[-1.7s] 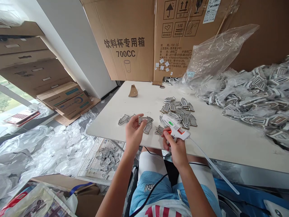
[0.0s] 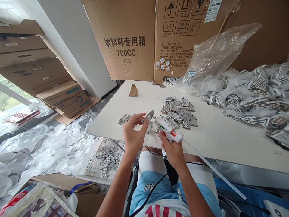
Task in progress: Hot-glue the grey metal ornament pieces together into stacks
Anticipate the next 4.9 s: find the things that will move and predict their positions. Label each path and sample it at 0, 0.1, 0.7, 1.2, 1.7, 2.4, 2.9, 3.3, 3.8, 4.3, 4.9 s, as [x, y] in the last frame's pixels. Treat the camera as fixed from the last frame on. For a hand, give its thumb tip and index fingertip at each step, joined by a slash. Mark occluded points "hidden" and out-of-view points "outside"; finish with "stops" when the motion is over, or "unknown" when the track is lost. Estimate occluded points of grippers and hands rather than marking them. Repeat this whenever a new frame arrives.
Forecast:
grey metal ornament piece: [149, 116] [149, 116] [148, 116] [141, 115] [143, 117] [148, 120] [148, 121] [148, 120] [146, 119] [145, 119] [139, 125]
left hand: [148, 120]/[146, 115] [147, 120]/[147, 116] [145, 119]/[144, 117] [147, 118]/[144, 115] [145, 117]/[140, 116] [150, 120]/[146, 115] [150, 121]/[146, 116] [150, 121]/[145, 116] [146, 121]/[147, 116] [147, 120]/[146, 114] [139, 125]/[140, 121]

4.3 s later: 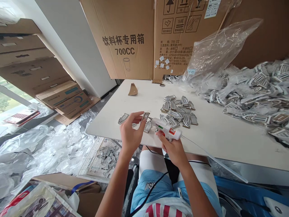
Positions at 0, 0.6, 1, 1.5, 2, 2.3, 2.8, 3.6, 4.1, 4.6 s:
white hot glue gun: [166, 128] [172, 126] [171, 126] [172, 125] [172, 126] [171, 126] [169, 127] [169, 127] [169, 127] [177, 125]
grey metal ornament piece: [145, 118] [139, 124] [137, 124] [135, 123] [132, 125] [132, 125] hidden hidden hidden hidden
grey metal ornament piece: [148, 127] [148, 127] [148, 127] [148, 127] [149, 127] [149, 123] [149, 118] [148, 118] [148, 117] [146, 116]
left hand: [146, 119]/[145, 114] [138, 125]/[139, 120] [139, 127]/[139, 120] [138, 125]/[137, 119] [150, 131]/[149, 123] [150, 126]/[149, 124] [152, 120]/[148, 120] [150, 121]/[147, 120] [147, 120]/[148, 119] [148, 117]/[144, 118]
right hand: [158, 132]/[157, 133] [162, 130]/[162, 134] [162, 130]/[163, 134] [162, 130]/[162, 133] [162, 130]/[163, 133] [162, 131]/[162, 134] [159, 132]/[160, 136] [159, 131]/[163, 139] [160, 131]/[160, 135] [166, 131]/[165, 136]

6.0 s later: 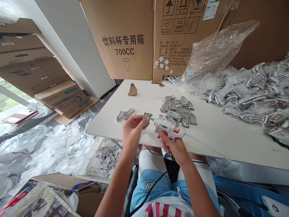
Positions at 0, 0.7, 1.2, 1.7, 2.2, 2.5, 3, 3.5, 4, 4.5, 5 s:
white hot glue gun: [169, 128] [170, 127] [170, 127] [170, 127] [169, 127] [167, 128] [168, 128] [170, 125] [174, 125] stops
grey metal ornament piece: [146, 119] [148, 122] [148, 122] [148, 122] [146, 118] [145, 118] [144, 120] [117, 119] [116, 114] [121, 114] [120, 115]
left hand: [149, 119]/[145, 117] [150, 119]/[146, 119] [150, 120]/[146, 119] [150, 120]/[146, 119] [148, 121]/[147, 119] [145, 121]/[146, 119] [145, 119]/[142, 117] [118, 116]/[114, 113] [120, 115]/[117, 111] [123, 113]/[119, 110] [123, 121]/[117, 112]
right hand: [160, 133]/[160, 138] [161, 132]/[160, 136] [161, 132]/[161, 136] [161, 132]/[161, 136] [160, 131]/[160, 135] [159, 132]/[160, 137] [159, 131]/[160, 135] [161, 129]/[162, 132] [165, 128]/[165, 132] stops

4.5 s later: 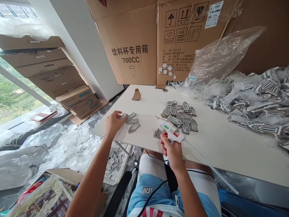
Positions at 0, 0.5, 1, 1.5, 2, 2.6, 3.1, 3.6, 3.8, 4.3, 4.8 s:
white hot glue gun: [171, 130] [171, 130] [170, 130] [171, 130] [171, 130] [171, 130] [170, 130] [170, 130] [170, 130] [170, 131] [178, 130]
left hand: [126, 117]/[122, 114] [125, 124]/[120, 115] [123, 123]/[120, 117] [122, 122]/[119, 118] [122, 122]/[120, 120] [121, 122]/[119, 121] [122, 123]/[120, 121] [122, 123]/[120, 121] [122, 123]/[120, 121] [121, 123]/[118, 121] [121, 123]/[117, 120]

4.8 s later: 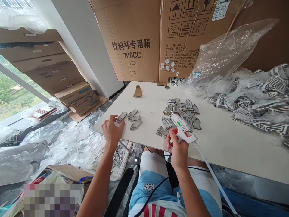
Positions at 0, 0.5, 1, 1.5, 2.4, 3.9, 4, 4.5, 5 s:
white hot glue gun: [182, 128] [184, 128] [184, 127] [180, 129] [171, 131] stops
grey metal ornament piece: [163, 131] [163, 131] [162, 131] [160, 132] [149, 117] [148, 117] [148, 117] [145, 115] [138, 120]
left hand: [123, 120]/[119, 117] [137, 122]/[136, 118] [164, 137]/[165, 129] [164, 136]/[161, 131] [152, 119]/[147, 119] [149, 120]/[148, 119] [149, 120]/[148, 119] [146, 116]/[144, 117] [146, 116]/[143, 116]
right hand: [170, 129]/[171, 134] [171, 129]/[173, 131] [171, 129]/[172, 132] [168, 132]/[169, 134] [162, 135]/[162, 138] [161, 134]/[163, 136] [161, 134]/[162, 136] [160, 136]/[160, 138] [160, 136]/[160, 139]

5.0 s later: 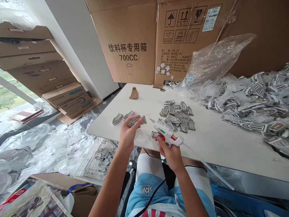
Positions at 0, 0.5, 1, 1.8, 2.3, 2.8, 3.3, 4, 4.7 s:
grey metal ornament piece: [137, 121] [145, 123] [146, 124] [145, 124] [144, 121] [143, 121] [132, 121] [118, 118] [116, 117]
left hand: [144, 118]/[140, 117] [148, 121]/[143, 117] [148, 122]/[143, 116] [147, 121]/[140, 117] [146, 122]/[142, 121] [146, 121]/[138, 120] [135, 118]/[135, 116] [123, 118]/[121, 113] [120, 116]/[116, 111]

